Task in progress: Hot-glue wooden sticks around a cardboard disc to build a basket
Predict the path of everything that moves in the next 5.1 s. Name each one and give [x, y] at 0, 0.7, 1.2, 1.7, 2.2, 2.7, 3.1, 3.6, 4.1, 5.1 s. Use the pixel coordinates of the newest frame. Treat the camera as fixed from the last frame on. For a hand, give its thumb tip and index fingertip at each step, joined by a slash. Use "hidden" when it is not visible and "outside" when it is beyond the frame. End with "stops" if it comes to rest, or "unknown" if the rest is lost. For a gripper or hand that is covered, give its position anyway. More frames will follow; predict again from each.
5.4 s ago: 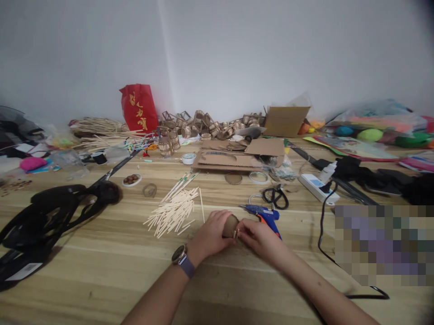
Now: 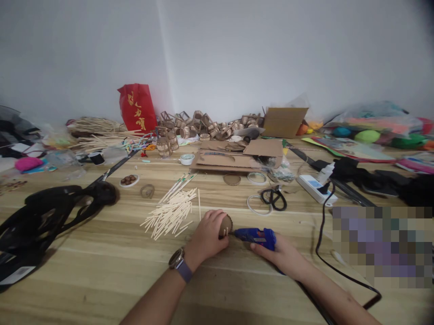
blue hot glue gun: [260, 237] [261, 237] [276, 218] [277, 219] [281, 220] stops
short wooden stick: hidden hidden hidden hidden [231, 217] [237, 223] [232, 231] stops
left hand: [223, 237]/[229, 215] [224, 237]/[229, 216] [209, 214]/[210, 210] [189, 220]/[191, 224] [226, 220]/[225, 222] [232, 237]/[222, 208] [228, 242]/[224, 209] [226, 241]/[224, 210] [226, 239]/[227, 210] [226, 238]/[228, 213]
right hand: [249, 244]/[241, 235] [249, 240]/[244, 234] [268, 224]/[266, 223] [272, 223]/[291, 243] [242, 225]/[237, 221] [239, 220]/[234, 225] [236, 230]/[223, 222] [235, 230]/[226, 229] [234, 231]/[232, 236] [234, 229]/[229, 229]

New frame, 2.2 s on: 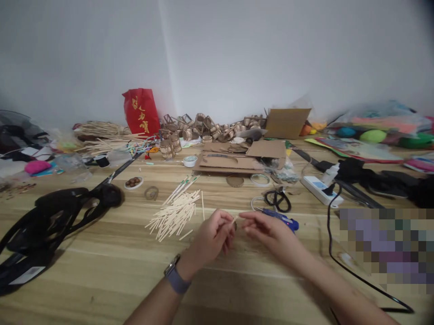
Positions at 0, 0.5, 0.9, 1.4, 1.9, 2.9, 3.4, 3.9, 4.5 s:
short wooden stick: [235, 219] [240, 225] [236, 233] stops
left hand: [230, 222]/[229, 224] [235, 239]/[225, 210] [231, 245]/[227, 211] [230, 243]/[228, 212] [230, 241]/[230, 213] [229, 240]/[231, 215] [229, 240]/[233, 216] [231, 240]/[232, 216] [229, 239]/[229, 212]
right hand: [245, 227]/[241, 223] [243, 222]/[238, 227] [239, 232]/[227, 225] [239, 233]/[229, 231] [238, 233]/[235, 238] [237, 231]/[233, 231] [237, 230]/[239, 234] [251, 227]/[254, 226] [284, 229]/[292, 224]

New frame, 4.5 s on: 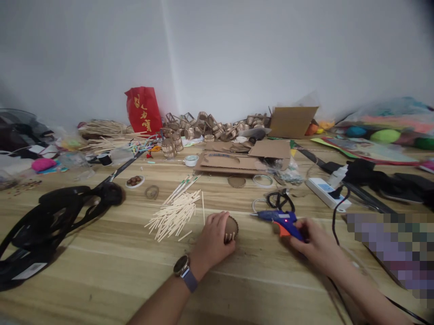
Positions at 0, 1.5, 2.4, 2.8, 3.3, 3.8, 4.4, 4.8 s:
blue hot glue gun: [283, 221] [267, 246] [267, 246] [267, 246] [286, 223] [280, 222] stops
short wooden stick: hidden hidden hidden hidden hidden hidden [219, 213] [236, 227]
left hand: [229, 240]/[230, 213] [228, 241]/[230, 214] [228, 241]/[229, 214] [228, 241]/[229, 214] [235, 251]/[228, 215] [188, 213]/[189, 216] [214, 214]/[217, 215] [226, 225]/[227, 224]
right hand: [287, 233]/[296, 227] [258, 250]/[254, 248] [257, 250]/[252, 247] [257, 250]/[253, 248] [277, 219]/[273, 226] [281, 229]/[287, 239] [253, 231]/[248, 225] [238, 224]/[237, 228]

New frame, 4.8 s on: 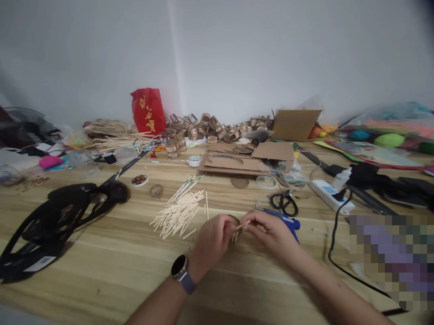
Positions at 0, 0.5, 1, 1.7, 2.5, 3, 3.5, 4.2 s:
blue hot glue gun: [286, 221] [286, 221] [286, 221] [286, 221] [286, 221] [282, 223] [279, 227] [274, 234]
short wooden stick: [241, 226] [242, 235] [240, 236] [238, 237] [239, 236] [233, 233] stops
left hand: [231, 224]/[231, 223] [241, 250]/[234, 212] [238, 246]/[234, 214] [238, 245]/[236, 218] [238, 244]/[237, 220] [231, 240]/[229, 209] [228, 237]/[228, 210] [229, 237]/[228, 210]
right hand: [243, 223]/[241, 227] [244, 236]/[240, 239] [241, 235]/[240, 240] [237, 235]/[238, 239] [238, 236]/[236, 235] [277, 222]/[293, 238] unknown

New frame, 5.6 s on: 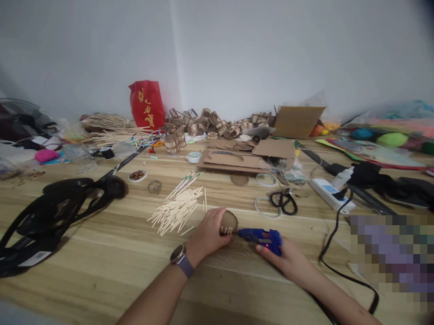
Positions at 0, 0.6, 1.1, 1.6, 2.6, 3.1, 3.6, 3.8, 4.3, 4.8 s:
blue hot glue gun: [265, 238] [278, 224] [277, 219] [277, 219] [281, 219] stops
short wooden stick: hidden hidden hidden [198, 211] [242, 217] [237, 229] [233, 231] stops
left hand: [227, 235]/[229, 209] [232, 239]/[229, 210] [193, 209]/[193, 212] [193, 214]/[193, 218] [237, 229]/[228, 217] [233, 245]/[226, 205] [232, 243]/[226, 207] [232, 241]/[227, 207] [232, 240]/[230, 209] [233, 238]/[231, 211]
right hand: [254, 245]/[249, 239] [268, 223]/[276, 241] [277, 224]/[276, 226] [283, 222]/[281, 224] [244, 218]/[239, 221] [241, 229]/[235, 232] [234, 229]/[234, 234] stops

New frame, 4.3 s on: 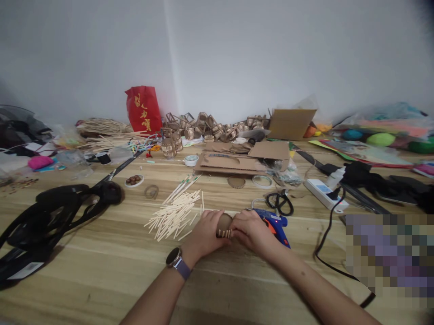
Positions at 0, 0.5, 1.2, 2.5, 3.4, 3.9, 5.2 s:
blue hot glue gun: [274, 221] [274, 221] [271, 223] [262, 239] [260, 239] [260, 240] [276, 226]
right hand: [231, 231]/[231, 235] [230, 232]/[230, 235] [270, 232]/[283, 240] [252, 246]/[245, 239] [250, 246]/[247, 240] [250, 245]/[246, 239] [264, 226]/[269, 240]

